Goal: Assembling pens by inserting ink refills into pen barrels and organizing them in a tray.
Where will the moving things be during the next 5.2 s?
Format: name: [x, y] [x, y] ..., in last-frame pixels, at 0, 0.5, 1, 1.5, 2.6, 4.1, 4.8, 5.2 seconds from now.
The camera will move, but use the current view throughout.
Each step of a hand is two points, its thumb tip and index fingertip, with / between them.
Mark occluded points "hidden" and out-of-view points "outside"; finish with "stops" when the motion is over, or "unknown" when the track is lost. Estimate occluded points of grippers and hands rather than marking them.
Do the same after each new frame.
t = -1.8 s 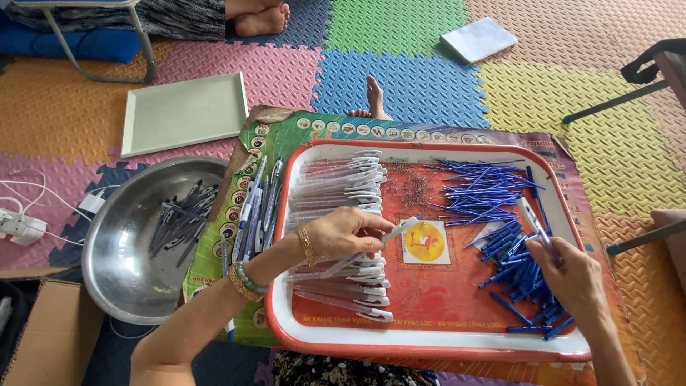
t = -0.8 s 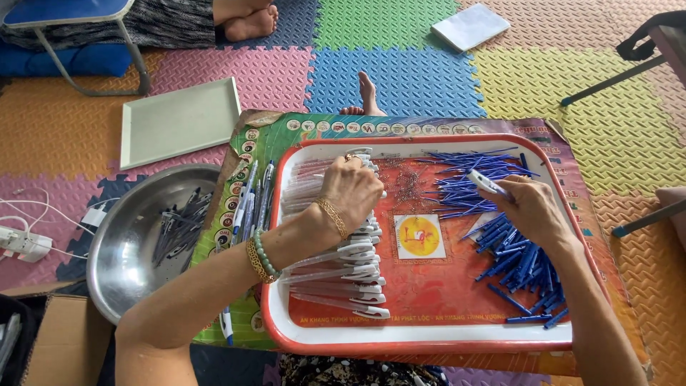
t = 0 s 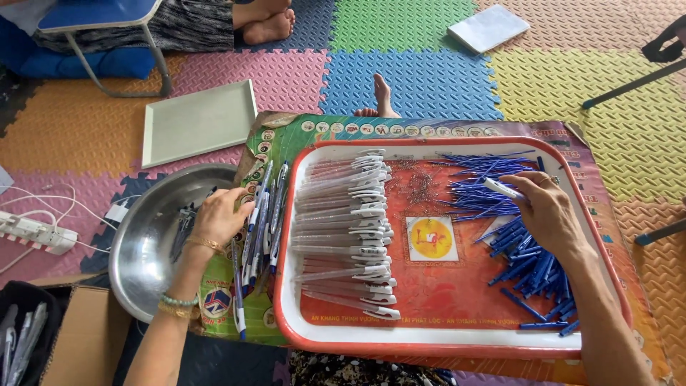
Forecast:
blue and white retractable pen: [504, 191] [500, 194] [477, 195] [425, 196] [484, 247] [573, 148] [498, 172] [535, 144]
clear pen with white clip: [257, 209] [255, 210] [335, 218] [401, 247] [396, 238] [386, 249] [404, 231] [398, 184]
left hand: [252, 204]/[246, 190] [267, 193]/[264, 194] [334, 214]/[345, 211] [404, 258]/[397, 232] [402, 246]/[400, 226] [388, 259]/[404, 241] [399, 240]/[413, 228] [382, 180]/[386, 178]
right hand: [516, 199]/[505, 176] [508, 202]/[497, 181] [445, 211]/[429, 201] [403, 221]/[392, 218] [409, 236]/[415, 229] [535, 171]/[531, 174] [488, 196]/[470, 189] [508, 162]/[494, 166]

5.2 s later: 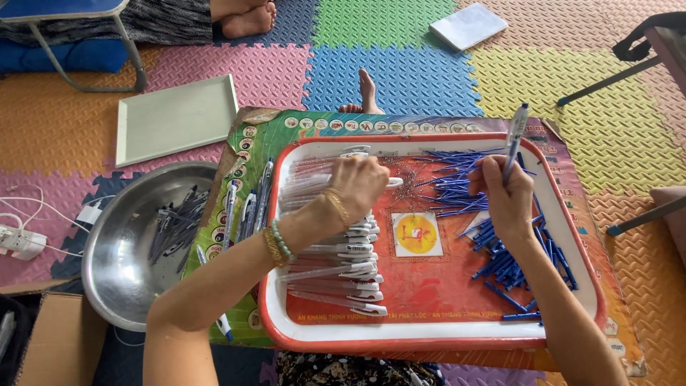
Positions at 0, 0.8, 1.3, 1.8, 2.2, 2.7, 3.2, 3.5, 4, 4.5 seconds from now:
blue and white retractable pen: [514, 143] [495, 154] [516, 145] [511, 148] [525, 148] [479, 198] [465, 208] [468, 219] [458, 239] [489, 180]
clear pen with white clip: [384, 182] [353, 241] hidden hidden hidden hidden hidden hidden hidden hidden
clear pen with white clip: [229, 214] [229, 214] [229, 214] [229, 213] [227, 187] [353, 216] [380, 223] [384, 221] [384, 220] [385, 230]
left hand: [368, 179]/[371, 177] [356, 254]/[360, 233] [396, 207]/[389, 203] [229, 210]/[220, 204] [225, 203]/[222, 191] [355, 216]/[362, 192] [382, 225]/[392, 203] [388, 224]/[393, 202] [388, 223]/[392, 205] [389, 230]/[398, 213]
right hand: [489, 160]/[476, 164] [474, 173]/[460, 176] [503, 162]/[489, 168] [498, 168]/[497, 176] [505, 169]/[486, 189] [431, 198]/[432, 201] [405, 217]/[413, 205] [400, 215]/[411, 209] [397, 220]/[403, 223] [445, 184]/[426, 193]

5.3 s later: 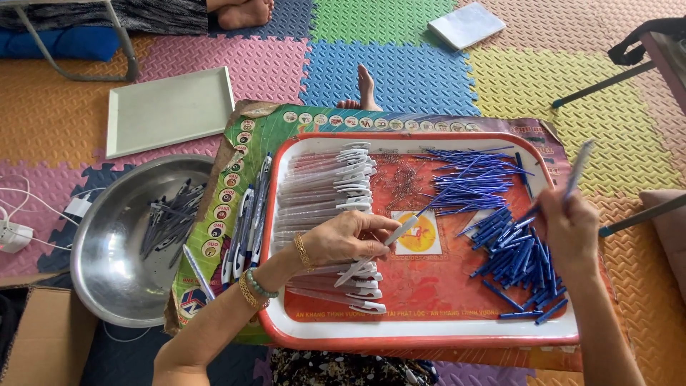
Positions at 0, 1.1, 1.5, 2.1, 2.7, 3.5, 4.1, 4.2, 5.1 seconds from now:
blue and white retractable pen: [576, 174] [497, 162] [500, 153] [525, 142] [489, 159] [450, 182] [414, 203] [418, 202] [489, 218]
clear pen with white clip: [384, 243] [387, 208] [347, 287] hidden hidden hidden hidden hidden hidden
clear pen with white clip: hidden hidden [243, 225] [243, 225] [242, 229] [283, 191] [392, 226] stops
left hand: [384, 256]/[404, 233] [369, 207]/[381, 209] [350, 310]/[356, 282] [400, 199]/[398, 193] [239, 220]/[236, 215] [273, 183]/[260, 172] [385, 248]/[393, 222] [385, 232]/[398, 217] [396, 231]/[405, 207]
right hand: [543, 196]/[541, 204] [477, 170]/[469, 170] [471, 171]/[463, 173] [501, 157]/[488, 166] [479, 178]/[492, 163] [434, 195]/[415, 199] [416, 224]/[423, 232] [419, 223]/[423, 233] [419, 220]/[429, 211]

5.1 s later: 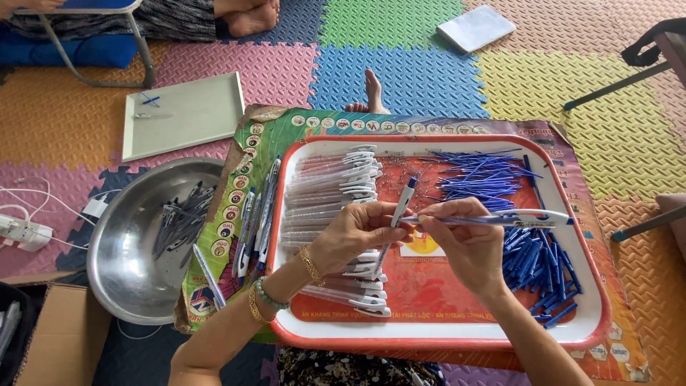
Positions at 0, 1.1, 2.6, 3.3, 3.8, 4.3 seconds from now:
blue and white retractable pen: [493, 220] [519, 212] [520, 153] [514, 147] hidden hidden
clear pen with white clip: [394, 223] [387, 224] [392, 231] [364, 227] hidden hidden
left hand: [400, 232]/[410, 208] [394, 229]/[400, 210] [384, 240]/[398, 226] [346, 220]/[350, 226] [324, 286]/[321, 256] [277, 259]/[262, 227]
right hand: [423, 221]/[434, 212] [454, 198]/[441, 203] [491, 173]/[482, 178] [495, 161]/[506, 154] [478, 328]/[463, 331] unknown

